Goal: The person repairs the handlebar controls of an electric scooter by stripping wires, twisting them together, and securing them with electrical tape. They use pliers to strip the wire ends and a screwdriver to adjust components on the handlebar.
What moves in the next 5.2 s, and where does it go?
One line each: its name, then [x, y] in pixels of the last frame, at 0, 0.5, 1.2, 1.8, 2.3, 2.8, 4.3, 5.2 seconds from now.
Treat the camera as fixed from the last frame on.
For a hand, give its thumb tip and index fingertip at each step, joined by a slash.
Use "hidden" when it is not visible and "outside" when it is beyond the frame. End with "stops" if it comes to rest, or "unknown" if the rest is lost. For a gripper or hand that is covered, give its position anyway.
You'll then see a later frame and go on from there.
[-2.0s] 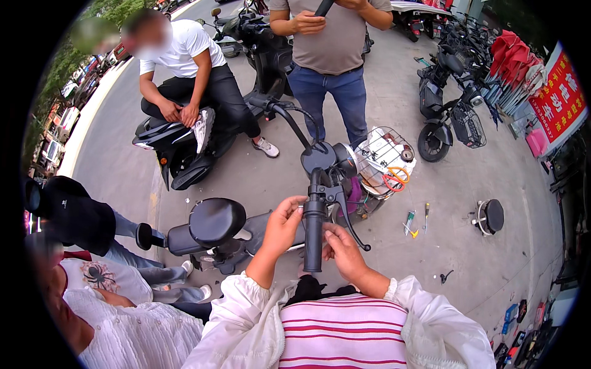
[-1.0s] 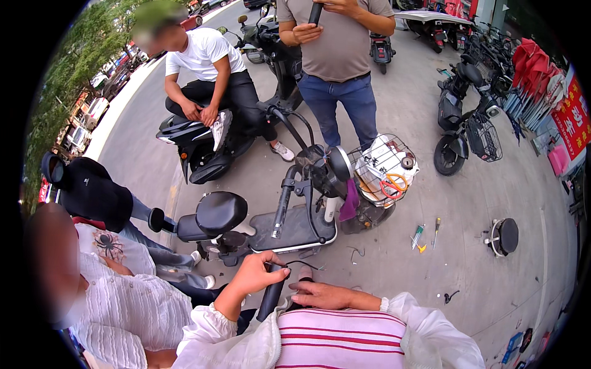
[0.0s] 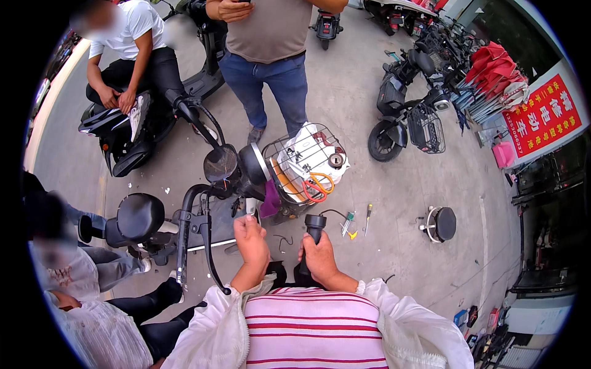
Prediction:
black throttle grip with short cut wire: [311, 242] [311, 171] stops
dark grey throttle grip with switch housing: outside outside outside [280, 94] [236, 291] [190, 311] [184, 232] [181, 258]
small metal hex key: [251, 216] [254, 224] [345, 122] [354, 123] [269, 254] [219, 283] [239, 199] hidden
left hand: [249, 215]/[254, 218] [262, 221]/[265, 222] [265, 103]/[239, 77] [300, 106]/[280, 84] [266, 286]/[217, 275] [210, 307]/[186, 297] [195, 240]/[175, 218] [222, 231]/[220, 212]
right hand: [304, 234]/[306, 235] [309, 186]/[315, 174] [357, 128]/[347, 131] [362, 130]/[351, 129] [283, 253]/[268, 250] [231, 274]/[229, 279] [234, 203]/[226, 195] [228, 220]/[227, 222]

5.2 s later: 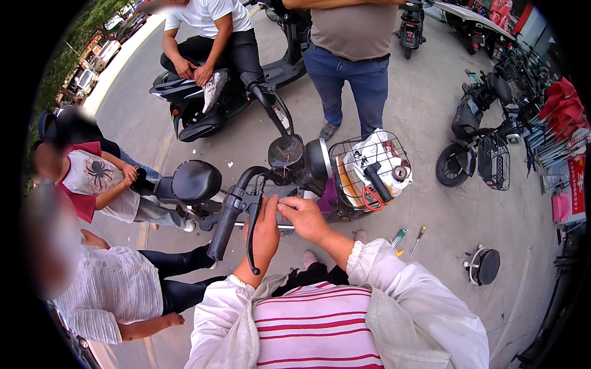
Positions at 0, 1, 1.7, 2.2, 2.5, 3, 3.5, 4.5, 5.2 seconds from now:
black throttle grip with short cut wire: [377, 182] [377, 182] [373, 177] [393, 154] [392, 147] [401, 154] stops
orange-handled scissors: [369, 196] [369, 196] [369, 196] [369, 196] [369, 196] [359, 198] [305, 238] [285, 239] [274, 233]
left hand: [272, 215]/[275, 198] [266, 208]/[265, 200] [264, 206]/[262, 199] [265, 208]/[263, 200] [262, 212]/[257, 201] [262, 208]/[259, 199] [268, 205]/[265, 193] [263, 209]/[265, 201] [260, 204]/[262, 196]
right hand: [280, 207]/[279, 209] [424, 195]/[423, 196] [372, 196]/[379, 180] [400, 167]/[402, 155] [391, 161]/[394, 154] [365, 208]/[367, 199] [300, 250]/[309, 253] [275, 242]/[283, 250] [267, 244]/[275, 243]

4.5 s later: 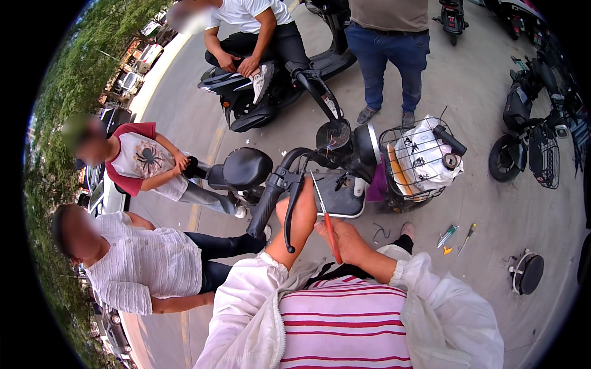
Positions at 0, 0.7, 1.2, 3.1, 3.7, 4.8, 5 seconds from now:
orange-handled scissors: [327, 221] [324, 215] [326, 214] [336, 210] [339, 209] [327, 212] [326, 212]
left hand: [306, 191]/[308, 183] [304, 186]/[306, 178] [306, 189]/[308, 181] [324, 197]/[305, 193] [302, 191]/[303, 185] stops
right hand: [316, 224]/[324, 234] [309, 226]/[317, 227] [310, 227]/[320, 224] [318, 214]/[326, 230] [319, 212]/[322, 234] [309, 221]/[307, 231] [307, 221]/[306, 230]

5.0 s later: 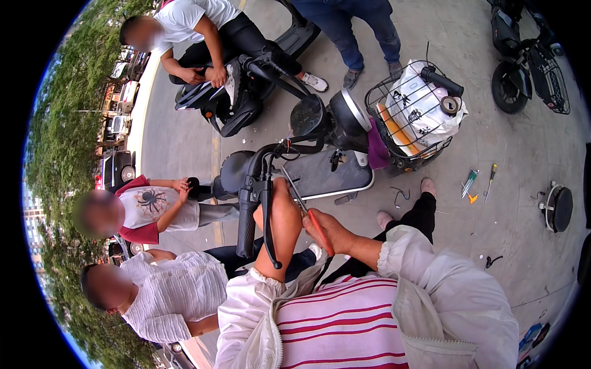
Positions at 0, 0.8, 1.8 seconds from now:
left hand: [285, 189]/[285, 186] [313, 193]/[288, 194] [284, 189]/[294, 201]
right hand: [301, 220]/[304, 228] [312, 213]/[318, 225] [309, 207]/[318, 227]

